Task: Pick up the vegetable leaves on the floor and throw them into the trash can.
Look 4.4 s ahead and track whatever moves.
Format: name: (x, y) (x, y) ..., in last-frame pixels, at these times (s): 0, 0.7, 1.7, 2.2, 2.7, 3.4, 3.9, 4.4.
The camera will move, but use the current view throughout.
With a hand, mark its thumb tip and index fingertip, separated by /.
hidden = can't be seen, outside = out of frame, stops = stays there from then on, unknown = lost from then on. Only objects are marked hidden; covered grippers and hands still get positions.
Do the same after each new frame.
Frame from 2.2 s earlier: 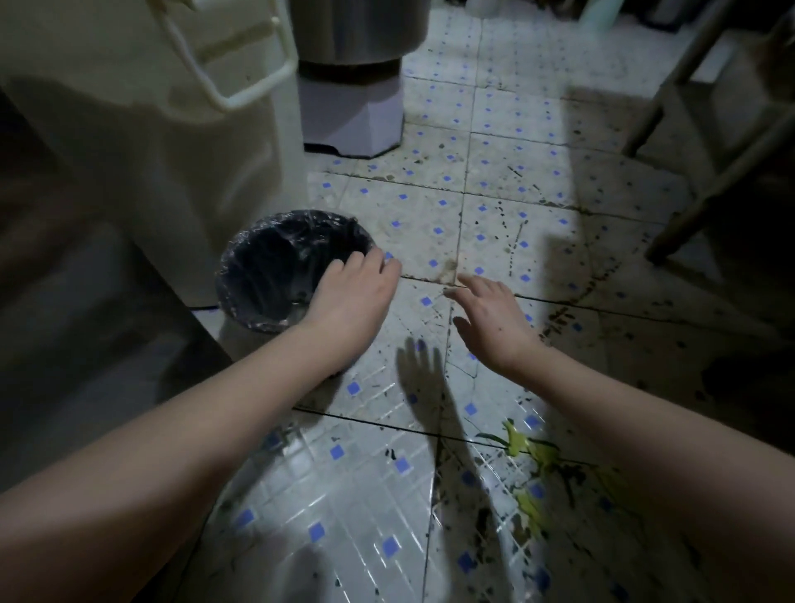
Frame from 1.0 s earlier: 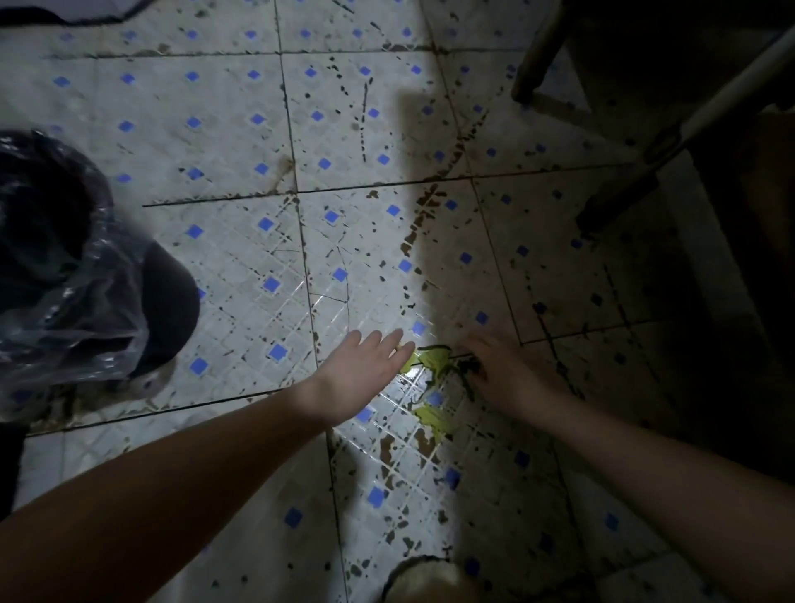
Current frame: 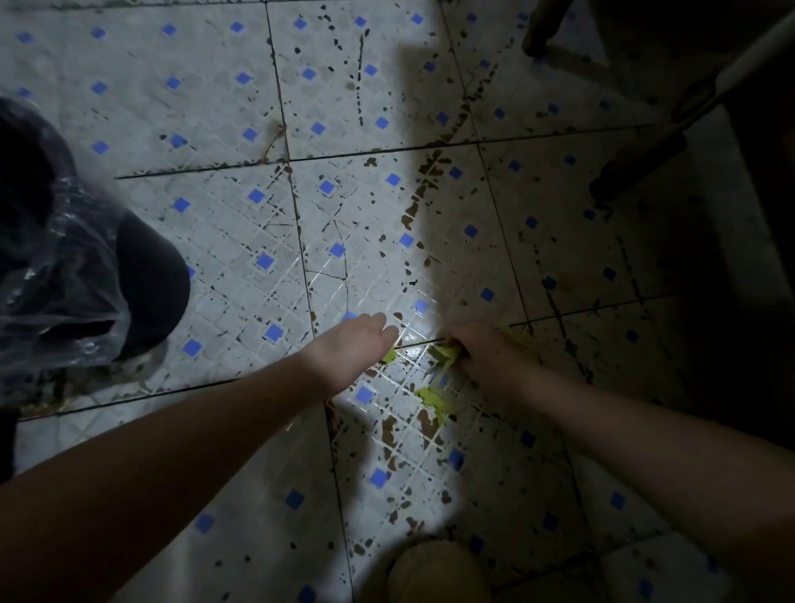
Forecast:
small green vegetable leaf: (389, 356) (418, 358) (362, 327) (330, 309) (171, 274) hidden hidden hidden
green vegetable leaf with stalk: (445, 356) (496, 346) (512, 341) (431, 295) (307, 254) outside outside hidden
left hand: (348, 340)/(384, 339) (362, 359)/(411, 345) (395, 347)/(437, 332) (286, 321)/(316, 291) (85, 293)/(133, 239) outside outside outside
right hand: (461, 352)/(441, 350) (508, 342)/(495, 334) (527, 338)/(513, 331) (453, 294)/(437, 288) (331, 238)/(309, 234) (28, 131)/outside outside (87, 229)/(53, 196)

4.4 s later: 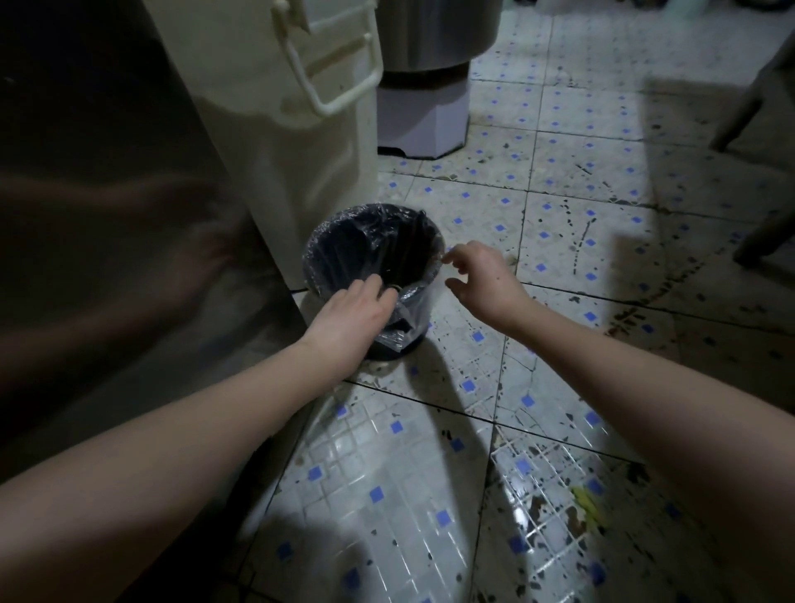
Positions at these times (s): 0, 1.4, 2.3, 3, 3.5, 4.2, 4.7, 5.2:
yellow-green vegetable leaf: (684, 490) (684, 490) hidden (684, 484) (681, 486) (729, 504) (736, 505) (666, 438)
left hand: (349, 322)/(389, 291) (423, 437)/(440, 438) (558, 470)/(590, 477) (585, 494)/(608, 496) (615, 442)/(634, 444) (637, 476)/(650, 463) (616, 447)/(635, 451) (539, 382)/(554, 378)
right hand: (449, 278)/(442, 260) (561, 441)/(545, 430) (658, 486)/(650, 477) (687, 501)/(678, 480) (683, 505)/(681, 479) (748, 528)/(739, 521) (755, 529)/(746, 521) (683, 452)/(678, 453)

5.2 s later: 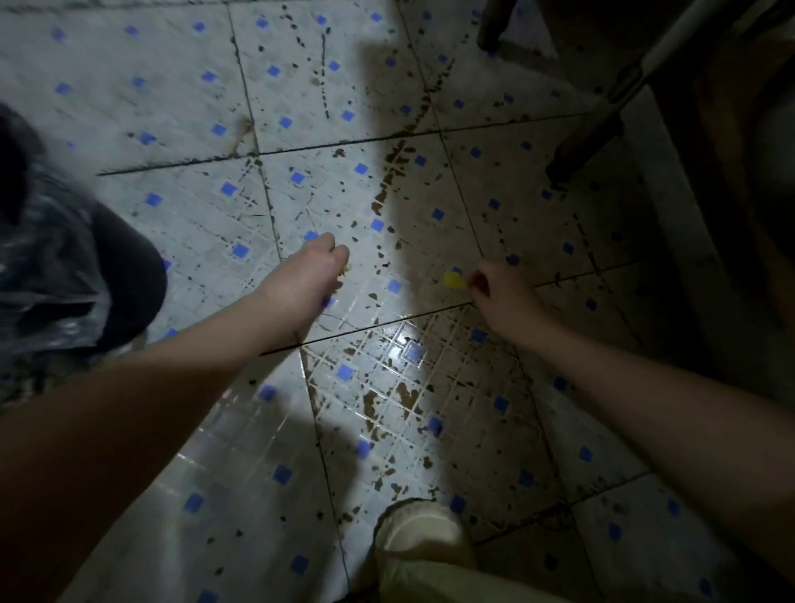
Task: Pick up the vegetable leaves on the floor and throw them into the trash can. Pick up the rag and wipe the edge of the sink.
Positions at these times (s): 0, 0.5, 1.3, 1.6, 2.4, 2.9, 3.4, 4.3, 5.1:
yellow-green vegetable leaf: (455, 280) (372, 241) (98, 190) outside hidden hidden hidden hidden hidden
left hand: (322, 282)/(335, 268) (162, 248)/(194, 225) outside outside outside outside (39, 179)/(20, 132) unknown
right hand: (472, 283)/(468, 286) (403, 242)/(396, 240) (145, 160)/(129, 161) (29, 106)/(9, 105) outside (151, 179)/(128, 161) (242, 177)/(212, 163) unknown

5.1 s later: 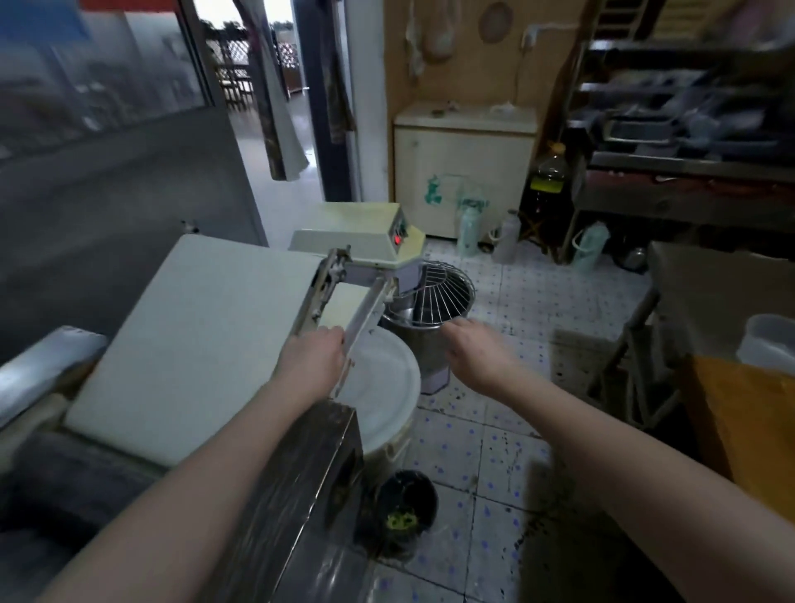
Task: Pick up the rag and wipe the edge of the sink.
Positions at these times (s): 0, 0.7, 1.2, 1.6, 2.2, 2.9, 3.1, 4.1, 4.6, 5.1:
left hand: (336, 343)/(337, 335) (22, 472)/(38, 474) unknown
right hand: (451, 343)/(441, 339) (222, 321)/(194, 312) outside unknown

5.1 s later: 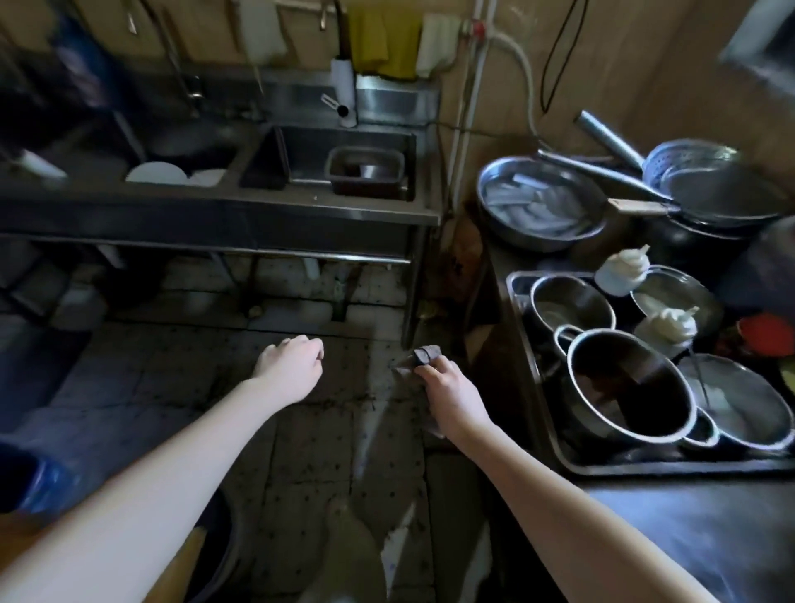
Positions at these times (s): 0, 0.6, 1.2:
gray rag: (421, 368) (371, 236) (379, 190)
left hand: (315, 354)/(319, 354) (274, 213)/(282, 220) (304, 169)/(309, 175)
right hand: (428, 431)/(415, 378) (373, 238)/(368, 226) (385, 184)/(379, 180)

